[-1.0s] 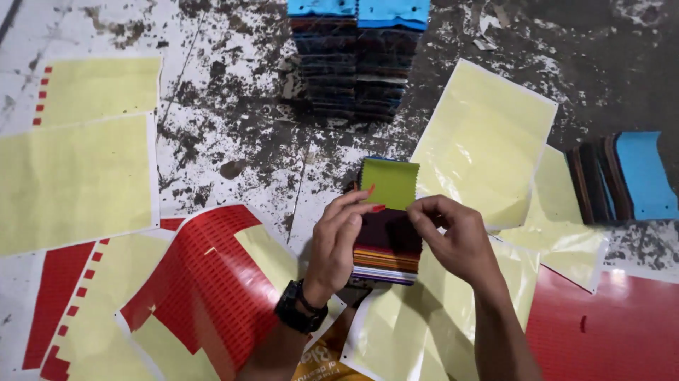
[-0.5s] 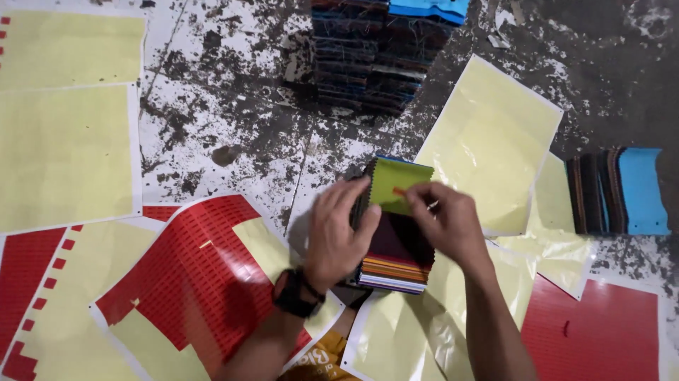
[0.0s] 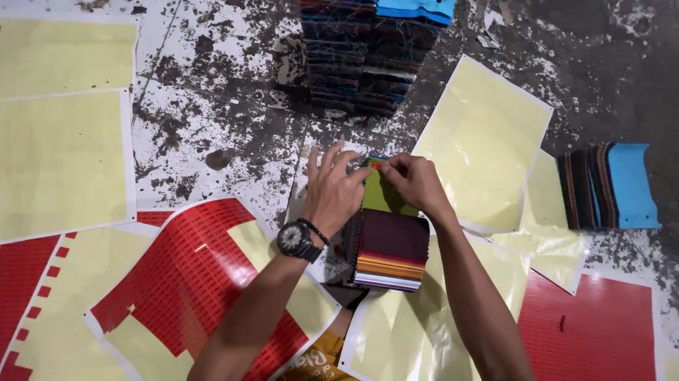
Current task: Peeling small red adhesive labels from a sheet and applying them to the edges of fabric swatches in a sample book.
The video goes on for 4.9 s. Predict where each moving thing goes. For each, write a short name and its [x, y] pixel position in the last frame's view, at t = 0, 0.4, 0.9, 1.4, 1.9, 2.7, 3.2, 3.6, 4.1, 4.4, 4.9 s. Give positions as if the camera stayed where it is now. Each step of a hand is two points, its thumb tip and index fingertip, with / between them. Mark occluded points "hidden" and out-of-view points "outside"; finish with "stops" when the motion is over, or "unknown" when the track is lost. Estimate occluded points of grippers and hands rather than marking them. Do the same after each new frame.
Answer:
small red adhesive label: hidden hidden hidden hidden hidden hidden [380, 149] [378, 166] [378, 168] hidden hidden
left hand: [355, 180]/[366, 175] [367, 176]/[374, 170] [352, 174]/[368, 155] [359, 181]/[378, 156] [357, 175]/[371, 158] [346, 169]/[368, 155] [364, 168]/[372, 147] [358, 172]/[375, 151] [348, 173]/[366, 163] stops

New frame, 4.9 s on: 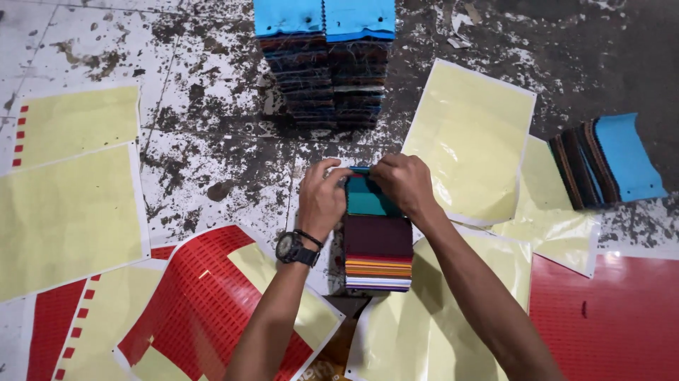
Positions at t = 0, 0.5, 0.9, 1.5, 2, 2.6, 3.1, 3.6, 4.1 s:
left hand: [332, 188]/[350, 175] [344, 185]/[350, 162] [351, 185]/[358, 166] [329, 185]/[344, 178] [344, 182]/[355, 182] [341, 176]/[358, 175] [360, 193]/[361, 185] [355, 200]/[354, 172] [243, 337]/[250, 328]
right hand: [374, 173]/[375, 176] [369, 188]/[366, 186] [365, 190]/[363, 188] [365, 180]/[364, 182] [377, 180]/[375, 159] [381, 204]/[383, 193] [381, 197]/[380, 195] [412, 204]/[397, 184] [312, 353]/[304, 331]

